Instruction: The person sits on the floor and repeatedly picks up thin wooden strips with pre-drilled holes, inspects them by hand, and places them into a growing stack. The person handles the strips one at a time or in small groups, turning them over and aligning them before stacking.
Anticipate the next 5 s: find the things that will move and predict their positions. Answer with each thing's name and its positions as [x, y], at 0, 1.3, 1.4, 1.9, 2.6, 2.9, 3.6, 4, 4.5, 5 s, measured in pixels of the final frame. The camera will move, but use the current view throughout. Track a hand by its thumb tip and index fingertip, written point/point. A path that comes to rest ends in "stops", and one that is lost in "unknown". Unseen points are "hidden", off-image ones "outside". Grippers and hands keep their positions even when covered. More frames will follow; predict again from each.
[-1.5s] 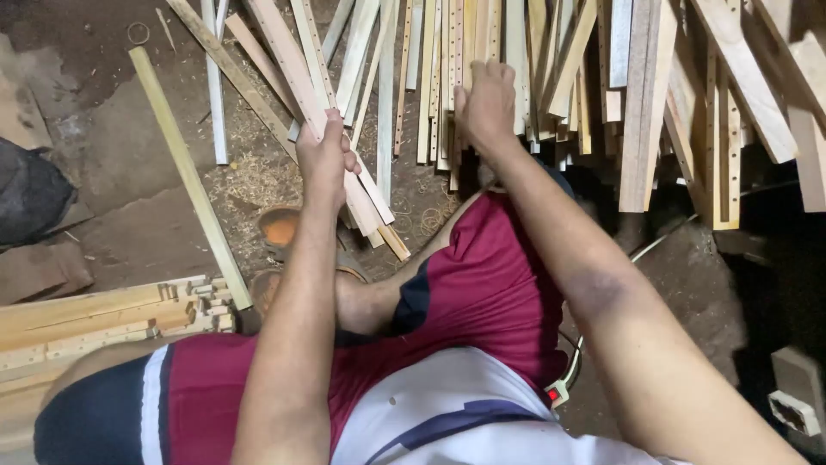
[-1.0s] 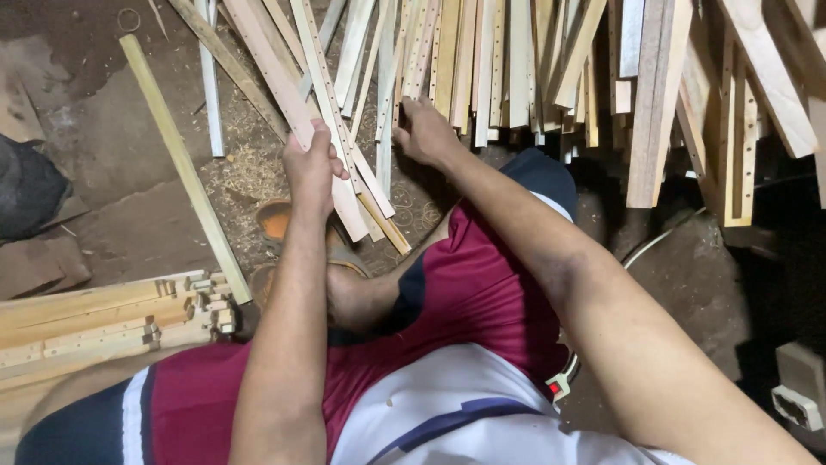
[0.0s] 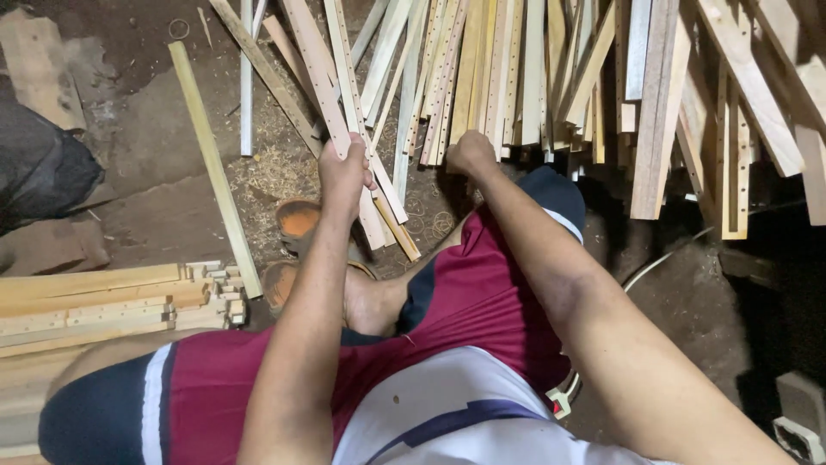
bundle of pinkish and tan drilled wooden strips: [323, 97] [301, 109] [285, 114] [284, 120] [307, 114] [300, 118] [306, 117] [309, 115] [311, 121] [250, 137]
yellow drilled wooden strip: [465, 65] [298, 105] hidden hidden hidden hidden hidden hidden hidden hidden
pinkish drilled wooden strip: hidden [446, 79] [446, 79] [450, 68] [426, 54] [312, 109] hidden hidden hidden hidden
yellow drilled wooden strip: hidden hidden hidden hidden hidden [452, 80] [451, 63] [443, 41] [323, 127] hidden
left hand: [353, 136]/[355, 140] [303, 119]/[328, 128] [320, 121]/[333, 138] [326, 135]/[323, 150] [347, 135]/[341, 147] [338, 124]/[332, 134] [343, 147]/[330, 155] [346, 141]/[338, 148] [349, 140]/[335, 143] [286, 132]/[281, 122]
right hand: [448, 159]/[462, 158] [356, 197]/[353, 165] [351, 207]/[344, 173] [420, 137]/[431, 142] [433, 126]/[425, 123] [358, 191]/[347, 194] [442, 100]/[450, 101] [428, 109]/[419, 106] [381, 221]/[373, 217] [370, 225]/[358, 216]

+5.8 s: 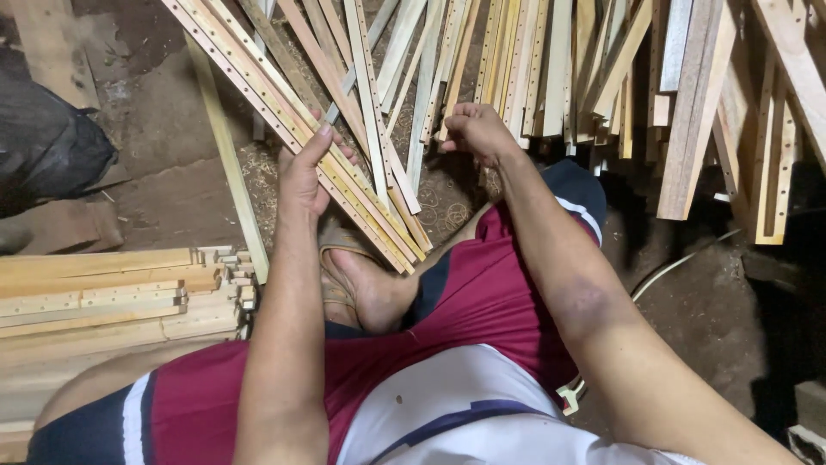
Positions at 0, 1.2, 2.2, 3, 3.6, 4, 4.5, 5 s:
bundle of pinkish and tan drilled wooden strips: [281, 119] [292, 101] [277, 113] [290, 108] [277, 135] [264, 140] [243, 150] [249, 172]
pale drilled wooden strip: hidden [446, 50] [446, 50] [427, 63] hidden hidden hidden hidden
left hand: [332, 130]/[320, 115] [343, 117]/[336, 114] [323, 125]/[320, 128] [336, 125]/[334, 125] [311, 129]/[324, 142] [290, 136]/[306, 149] [270, 162]/[261, 163] [266, 149]/[278, 160]
right hand: [447, 119]/[451, 128] [448, 101]/[456, 98] [384, 148]/[388, 147] [402, 117]/[420, 129] [371, 252]/[370, 202] [369, 248]/[368, 215] [349, 276]/[339, 218] [361, 280]/[345, 229]

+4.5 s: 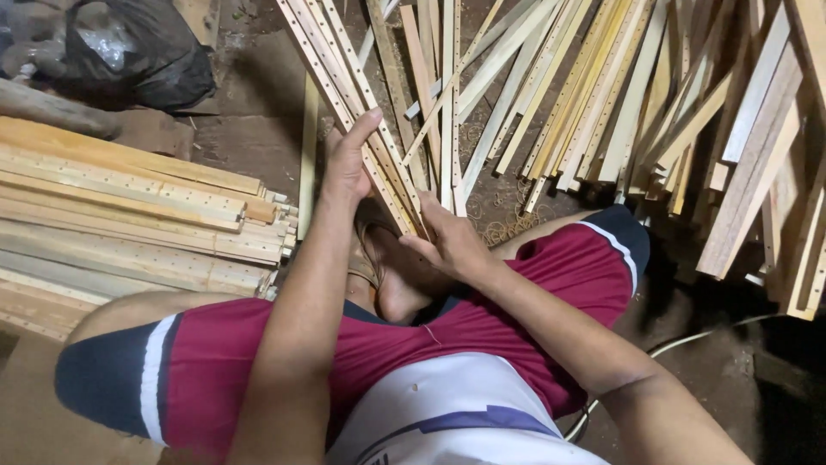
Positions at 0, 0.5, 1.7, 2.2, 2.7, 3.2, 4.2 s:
bundle of pinkish and tan drilled wooden strips: [351, 103] [352, 121] [343, 131] [312, 127] [284, 99] [364, 111] [415, 119]
left hand: [367, 123]/[354, 123] [373, 106]/[374, 122] [365, 109]/[361, 110] [336, 110]/[327, 110] [268, 23]/[262, 35] [393, 61]/[384, 53] [450, 141]/[443, 117]
right hand: [400, 241]/[409, 186] [411, 246]/[411, 197] [401, 252]/[407, 183] [494, 167]/[458, 159] [391, 267]/[393, 227] [485, 206]/[481, 205] [484, 213]/[475, 209]

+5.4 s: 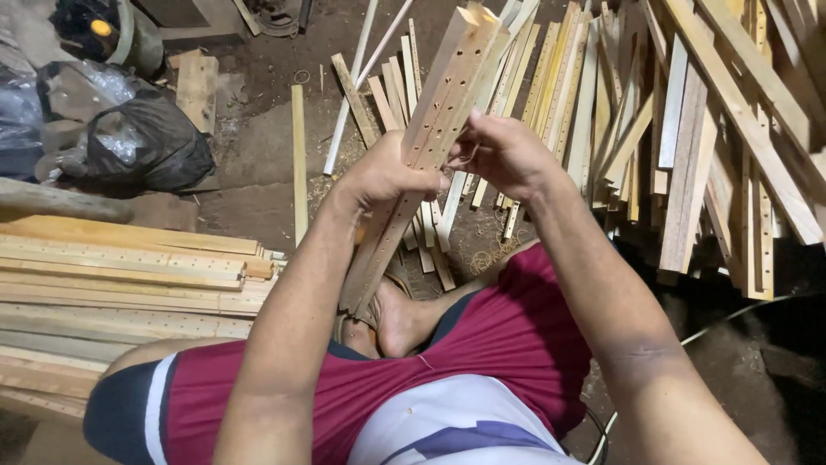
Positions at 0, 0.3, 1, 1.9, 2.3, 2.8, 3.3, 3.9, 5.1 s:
bundle of pinkish and tan drilled wooden strips: [419, 155] [440, 165] [346, 156] [351, 163] [378, 135] [410, 139] [414, 143] [215, 245] [164, 263]
rubber band: [458, 155] [538, 130] hidden [376, 286] [359, 287] [359, 292] hidden hidden hidden
rubber band: hidden hidden hidden hidden [472, 128] [429, 135] [452, 69] hidden hidden
left hand: [457, 187]/[450, 166] [449, 204]/[444, 176] [354, 107]/[302, 85] [378, 137]/[367, 110] [422, 136]/[401, 116] [432, 137]/[445, 122] [455, 126]/[457, 93] [135, 219]/[131, 251] [351, 162]/[369, 176]
right hand: [479, 109]/[478, 134] [545, 65]/[536, 74] [424, 253]/[414, 221] [459, 260]/[458, 256] [469, 132]/[466, 136] [449, 101]/[450, 112] [480, 63]/[473, 67] [330, 296]/[308, 270] [364, 205]/[350, 189]

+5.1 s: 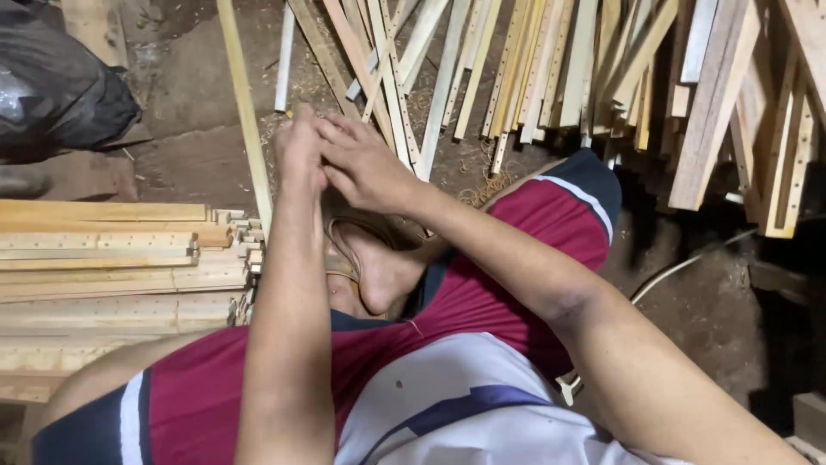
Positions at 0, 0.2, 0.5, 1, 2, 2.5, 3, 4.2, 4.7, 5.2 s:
gray-green wooden strip: [444, 78] [444, 78] [456, 59] [512, 48] outside [400, 32] [388, 68] hidden hidden hidden
cream drilled wooden strip: hidden hidden hidden hidden outside [459, 25] [449, 42] [293, 108] [235, 145] [158, 139]
left hand: [299, 105]/[324, 122] [286, 97]/[319, 112] [340, 123]/[350, 134] [431, 121]/[428, 138] [378, 116]/[369, 125] [396, 111]/[410, 128] [378, 126]/[399, 139] [316, 125]/[318, 138] [257, 146]/[264, 158] [190, 159]/[214, 170]
right hand: [321, 163]/[300, 144] [402, 135]/[408, 142] [417, 153]/[431, 160] [437, 146]/[427, 153] [463, 69]/[483, 66] [468, 85]/[453, 102] [455, 108]/[449, 123] [428, 124]/[436, 107] [347, 183]/[349, 182] [276, 190]/[292, 194]

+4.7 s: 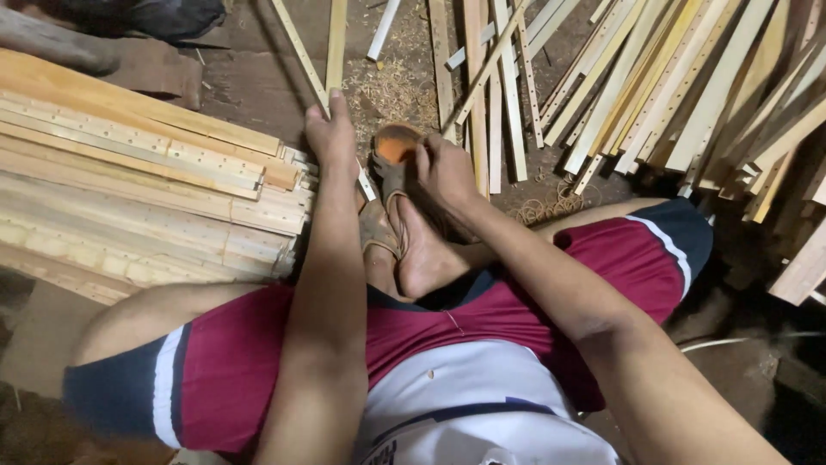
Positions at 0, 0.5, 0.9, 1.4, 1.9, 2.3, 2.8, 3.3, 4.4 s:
bundle of pale drilled wooden strips: hidden hidden hidden [423, 73] [412, 70] [416, 60] [421, 46] [408, 70] [437, 48]
yellow-green wooden strip: [337, 45] [336, 44] [376, 34] hidden hidden hidden hidden hidden hidden
thin tan wooden strip: [488, 65] [488, 65] [488, 65] [488, 65] [516, 31] [483, 68] hidden hidden hidden
cream drilled wooden strip: [314, 78] [244, 49] [354, 32] hidden hidden hidden hidden hidden hidden
pale drilled wooden strip: hidden hidden hidden hidden hidden hidden [629, 11] outside [449, 53]
left hand: [337, 86]/[337, 99] [273, 81]/[289, 99] [373, 82]/[391, 90] [422, 43]/[429, 49] [419, 53]/[429, 73] [430, 52]/[424, 75] [449, 79]/[438, 68] [434, 97]/[423, 86] [466, 83]/[445, 81]
right hand: [413, 152]/[414, 151] [336, 135]/[350, 144] [407, 134]/[397, 133] [457, 193]/[458, 150] [486, 81]/[481, 95] [470, 163]/[474, 159] [564, 53]/[562, 55] [601, 1]/[599, 7] [462, 197]/[476, 159]

